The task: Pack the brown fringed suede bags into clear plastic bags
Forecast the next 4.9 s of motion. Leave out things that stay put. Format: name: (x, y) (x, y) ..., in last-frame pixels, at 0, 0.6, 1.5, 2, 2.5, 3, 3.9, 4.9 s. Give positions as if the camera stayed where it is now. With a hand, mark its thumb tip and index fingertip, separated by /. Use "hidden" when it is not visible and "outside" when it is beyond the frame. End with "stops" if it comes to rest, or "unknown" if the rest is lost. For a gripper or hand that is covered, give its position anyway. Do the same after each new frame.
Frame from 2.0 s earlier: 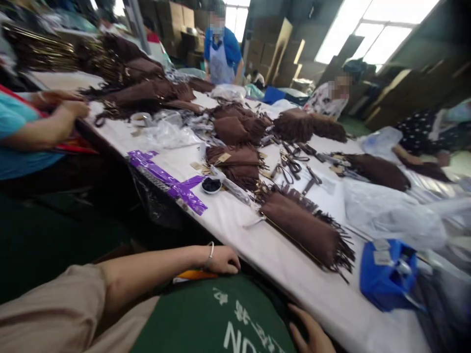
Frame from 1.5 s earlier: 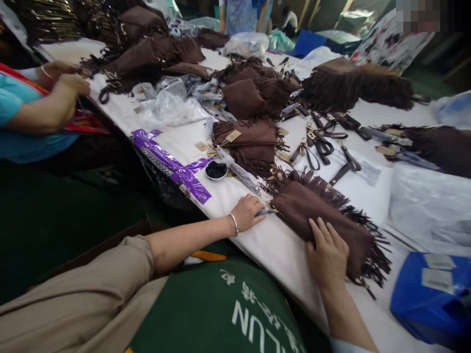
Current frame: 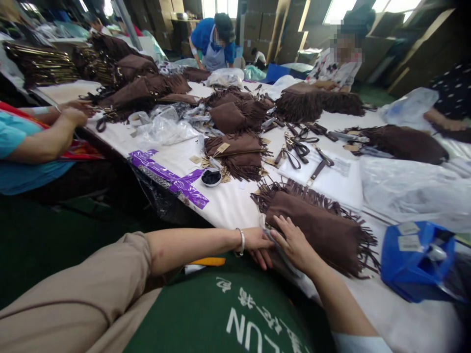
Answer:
brown fringed suede bag: (315, 227) (318, 220) (315, 226) (306, 224) (312, 227) (304, 222) (300, 228) (300, 225)
left hand: (282, 249)/(274, 256) (261, 212)/(264, 221) (280, 230)/(283, 206) (294, 252)/(319, 239) (299, 241)/(332, 239) (302, 260)/(325, 262) (284, 180)/(287, 189) (285, 184)/(285, 191)
right hand: (273, 233)/(274, 219) (290, 237)/(282, 214) (278, 244)/(275, 230) (395, 286)/(379, 276) (382, 262)/(341, 235) (321, 234)/(324, 218) (338, 209)/(324, 215) (377, 218)/(355, 210)

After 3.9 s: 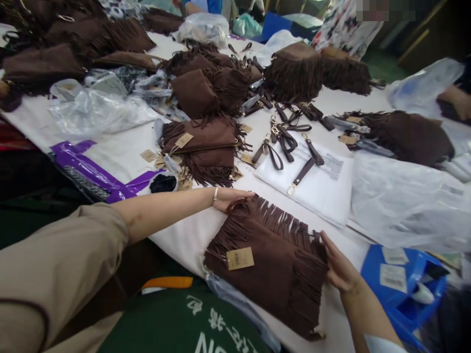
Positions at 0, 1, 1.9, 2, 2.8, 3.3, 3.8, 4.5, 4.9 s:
brown fringed suede bag: (266, 267) (263, 274) (258, 283) (256, 280) (263, 281) (258, 270) (256, 276) (261, 277) (255, 290)
left hand: (255, 196)/(258, 207) (250, 211)/(252, 216) (226, 264)/(238, 263) (216, 243)/(226, 238) (231, 255)/(231, 255) (217, 215)/(219, 217) (216, 234)/(217, 234) (235, 252)/(245, 238) (233, 246)/(241, 244)
right hand: (318, 235)/(301, 241) (365, 279)/(337, 256) (244, 225)/(244, 210) (230, 223)/(230, 207) (240, 222)/(240, 222) (248, 214)/(246, 214) (231, 233)/(230, 230) (273, 256)/(273, 238) (288, 265)/(287, 243)

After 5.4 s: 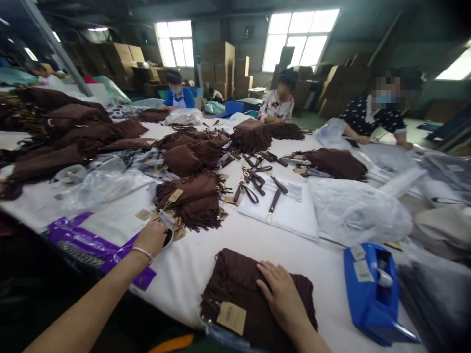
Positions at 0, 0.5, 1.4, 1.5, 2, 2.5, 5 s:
brown fringed suede bag: (258, 299) (260, 281) (258, 277) (258, 278) (262, 309) (262, 309) (265, 301)
large clear plastic bag: hidden hidden (281, 203) (282, 202) (285, 239) (278, 235) (267, 305)
brown strap with gold clasp: (274, 201) (278, 195) (243, 179) stops
left hand: (165, 232)/(164, 235) (278, 216)/(283, 213) (269, 206)/(267, 209) (269, 202)/(267, 207) (277, 256)/(267, 249) (233, 227)/(235, 227) (212, 297)/(213, 303)
right hand: (260, 283)/(257, 266) (260, 277)/(259, 264) (261, 281)/(257, 263) (260, 279)/(257, 263) (290, 256)/(279, 245) (335, 279)/(348, 261) outside/(320, 349)

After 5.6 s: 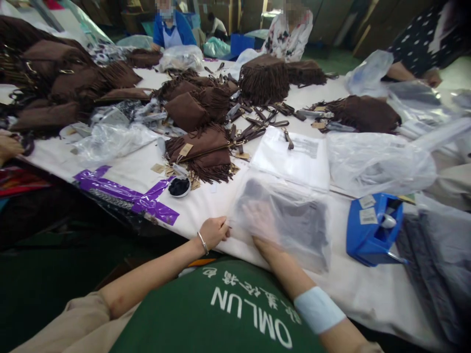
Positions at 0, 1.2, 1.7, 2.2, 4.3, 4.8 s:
brown fringed suede bag: (281, 216) (276, 200) hidden hidden (276, 197) (276, 197)
large clear plastic bag: (280, 224) (274, 205) (278, 211) (274, 218) (273, 207) (273, 207)
left hand: (232, 220)/(231, 232) (299, 245)/(305, 244) unknown
right hand: (252, 222)/(244, 208) (327, 250)/(325, 240) (318, 267)/(322, 252) (319, 273)/(323, 256) (350, 163)/(353, 164) (389, 158)/(388, 162)

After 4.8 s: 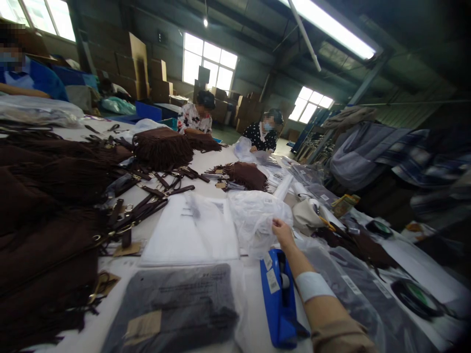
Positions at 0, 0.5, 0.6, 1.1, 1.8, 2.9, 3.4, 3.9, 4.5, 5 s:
brown fringed suede bag: (175, 309) (175, 309) (175, 309) (175, 309) (175, 309) (175, 309) (175, 309) (175, 309) (175, 309) outside
large clear plastic bag: (177, 316) (177, 316) (177, 316) (177, 316) (177, 316) (187, 332) outside outside outside outside
small translucent packet: (275, 225) (259, 257) (231, 304) outside outside hidden outside stops
right hand: (268, 221)/(270, 223) (254, 253)/(253, 255) (228, 302)/(229, 300) outside outside unknown

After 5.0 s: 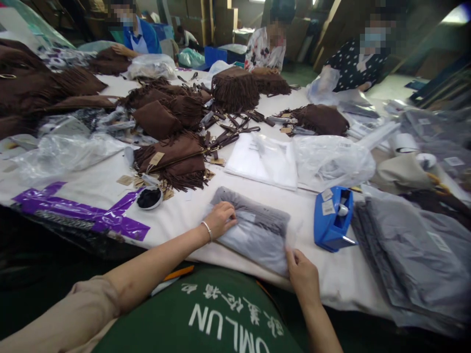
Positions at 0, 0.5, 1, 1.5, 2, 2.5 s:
piece of clear tape: hidden (345, 228) (359, 233) (350, 252) (250, 210) (253, 218)
right hand: (287, 251)/(287, 260) (362, 233)/(349, 230) (365, 237)/(363, 230) (348, 255)/(372, 250) (254, 227)/(248, 205) (264, 216)/(271, 202)

